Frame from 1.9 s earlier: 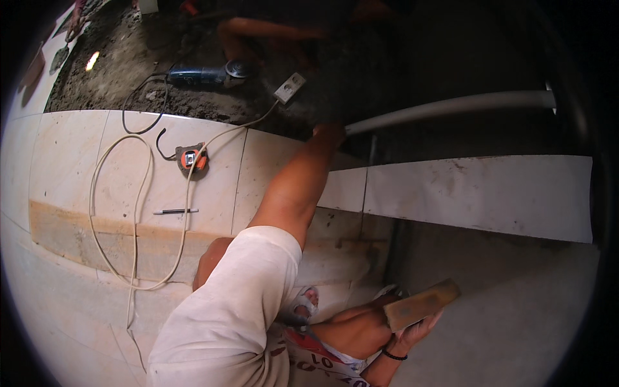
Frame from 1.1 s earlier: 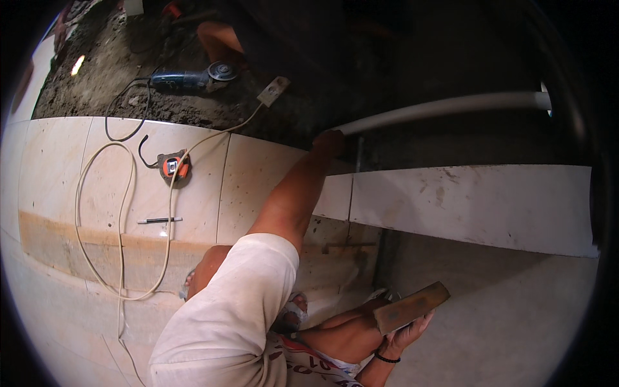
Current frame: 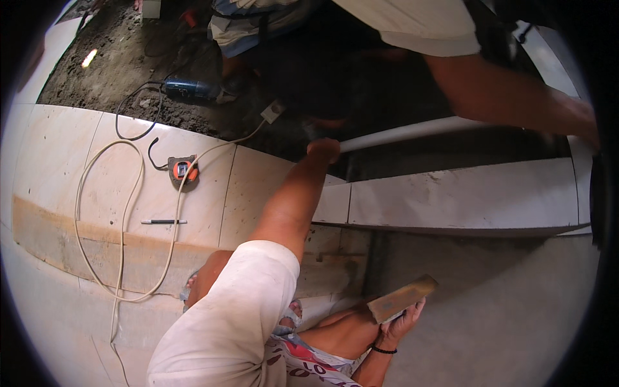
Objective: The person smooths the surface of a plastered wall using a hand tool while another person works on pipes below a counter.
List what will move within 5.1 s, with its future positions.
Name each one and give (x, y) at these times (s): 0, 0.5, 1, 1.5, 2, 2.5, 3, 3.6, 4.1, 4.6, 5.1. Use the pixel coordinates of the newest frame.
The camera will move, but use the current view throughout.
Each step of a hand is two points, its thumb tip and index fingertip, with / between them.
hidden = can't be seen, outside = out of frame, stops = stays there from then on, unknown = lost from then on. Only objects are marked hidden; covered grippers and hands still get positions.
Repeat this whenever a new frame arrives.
rectangular sponge plastering float: (401, 299) (400, 303) (399, 303) (397, 302) (398, 301) (399, 302) (403, 313) (405, 313) (404, 313) (404, 308) (405, 307)
white PVC pipe: (440, 127) (456, 134) (456, 136) (463, 135) (458, 135) (450, 136) (422, 122) stops
left hand: (330, 156)/(333, 151) (335, 160)/(339, 153) (333, 157)/(335, 151) (340, 155)/(342, 149) (336, 155)/(340, 149) (333, 159)/(334, 156) (324, 161)/(325, 160) (304, 160)/(305, 158) (311, 166)/(313, 164) (311, 162)/(311, 159) (316, 160)/(316, 157)
right hand: (411, 301)/(419, 289) (412, 309)/(418, 294) (412, 311)/(416, 293) (410, 310)/(415, 292) (410, 309)/(415, 293) (412, 311)/(417, 291) (412, 316)/(422, 302) (413, 316)/(422, 305) (413, 316)/(423, 304) (412, 311)/(421, 299) (414, 308)/(421, 296)

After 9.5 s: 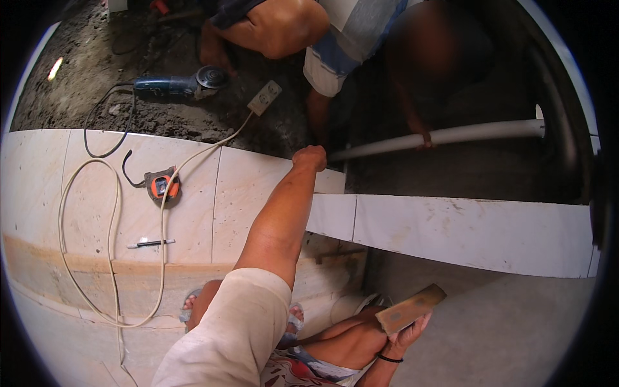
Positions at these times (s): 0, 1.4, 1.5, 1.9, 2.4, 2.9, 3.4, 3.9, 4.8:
rectangular sponge plastering float: (410, 309) (421, 338) (421, 336) (419, 332) (411, 322) (407, 314) (406, 318) (404, 308) (491, 243)
left hand: (315, 161)/(316, 159) (307, 168)/(309, 165) (306, 167)/(308, 164) (306, 163)/(308, 158) (310, 154)/(311, 150) (310, 154)/(313, 149) (312, 156)/(315, 152) (293, 153)/(287, 148) (489, 259)/(523, 223)
right hand: (420, 314)/(427, 301) (430, 342)/(436, 331) (430, 341)/(435, 330) (428, 337)/(434, 325) (423, 326)/(429, 312) (419, 320)/(424, 304) (419, 320)/(425, 304) (413, 314)/(421, 298) (487, 244)/(500, 242)

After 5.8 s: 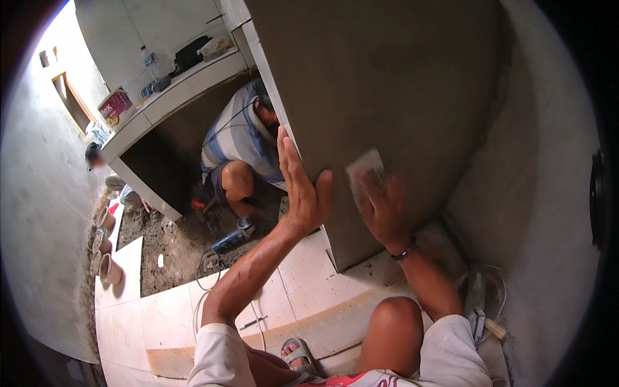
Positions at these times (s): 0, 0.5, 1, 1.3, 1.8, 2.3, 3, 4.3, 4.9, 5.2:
rectangular sponge plastering float: (368, 178) (389, 181) (390, 152) (344, 187) (340, 163) (413, 98) outside (445, 42) (420, 3) (402, 15)
left hand: (325, 172)/(285, 140) (329, 170)/(286, 138) (320, 183)/(291, 140) (303, 199)/(293, 143) (315, 203)/(278, 148) (333, 159)/(281, 104) (326, 129)/(281, 88) (337, 66)/outside (337, 59)/outside outside
right hand: (368, 193)/(364, 170) (385, 187)/(386, 170) (386, 159)/(391, 136) (349, 199)/(347, 178) (341, 173)/(333, 148) (407, 96)/(410, 70) outside (444, 31)/(448, 15) outside (398, 4)/outside

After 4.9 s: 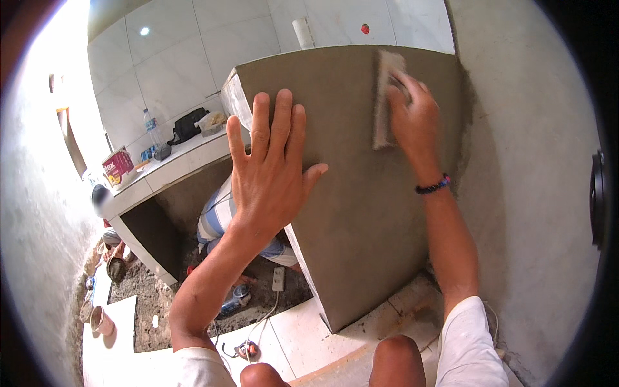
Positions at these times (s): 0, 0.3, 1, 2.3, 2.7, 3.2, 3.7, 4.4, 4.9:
rectangular sponge plastering float: (388, 100) (373, 120) (338, 149) (363, 239) (348, 240) (371, 242) (375, 226) (342, 282) (392, 260)
left hand: (323, 167)/(298, 111) (285, 128)/(228, 76) (228, 74)/(254, 59) (305, 244)/(280, 200) (309, 253)/(279, 203) (310, 255)/(276, 202) (307, 260)/(267, 204) (309, 280)/(277, 226) (299, 306)/(313, 282)
right hand: (386, 95)/(391, 77) (369, 112)/(369, 92) (334, 146)/(329, 119) (362, 240)/(361, 223) (352, 246)/(346, 229) (369, 249)/(367, 233) (369, 234)/(372, 214) (342, 285)/(341, 273) (376, 268)/(378, 257)

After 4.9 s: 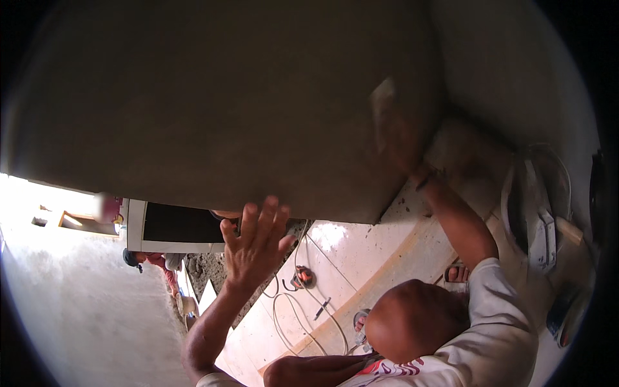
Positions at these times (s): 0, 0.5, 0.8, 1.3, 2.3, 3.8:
rectangular sponge plastering float: (385, 114) (398, 117) (336, 95) (381, 64) (386, 105) (334, 50)
left hand: (289, 235)/(279, 205) (280, 235)/(271, 201) (305, 203)/(305, 160) (316, 180)/(310, 136) (327, 152)/(325, 99) (316, 159)/(314, 99)
right hand: (368, 135)/(361, 118) (388, 120)/(388, 104) (351, 125)/(354, 99) (380, 90)/(383, 72) (394, 88)/(394, 72) (353, 49)/(340, 22)

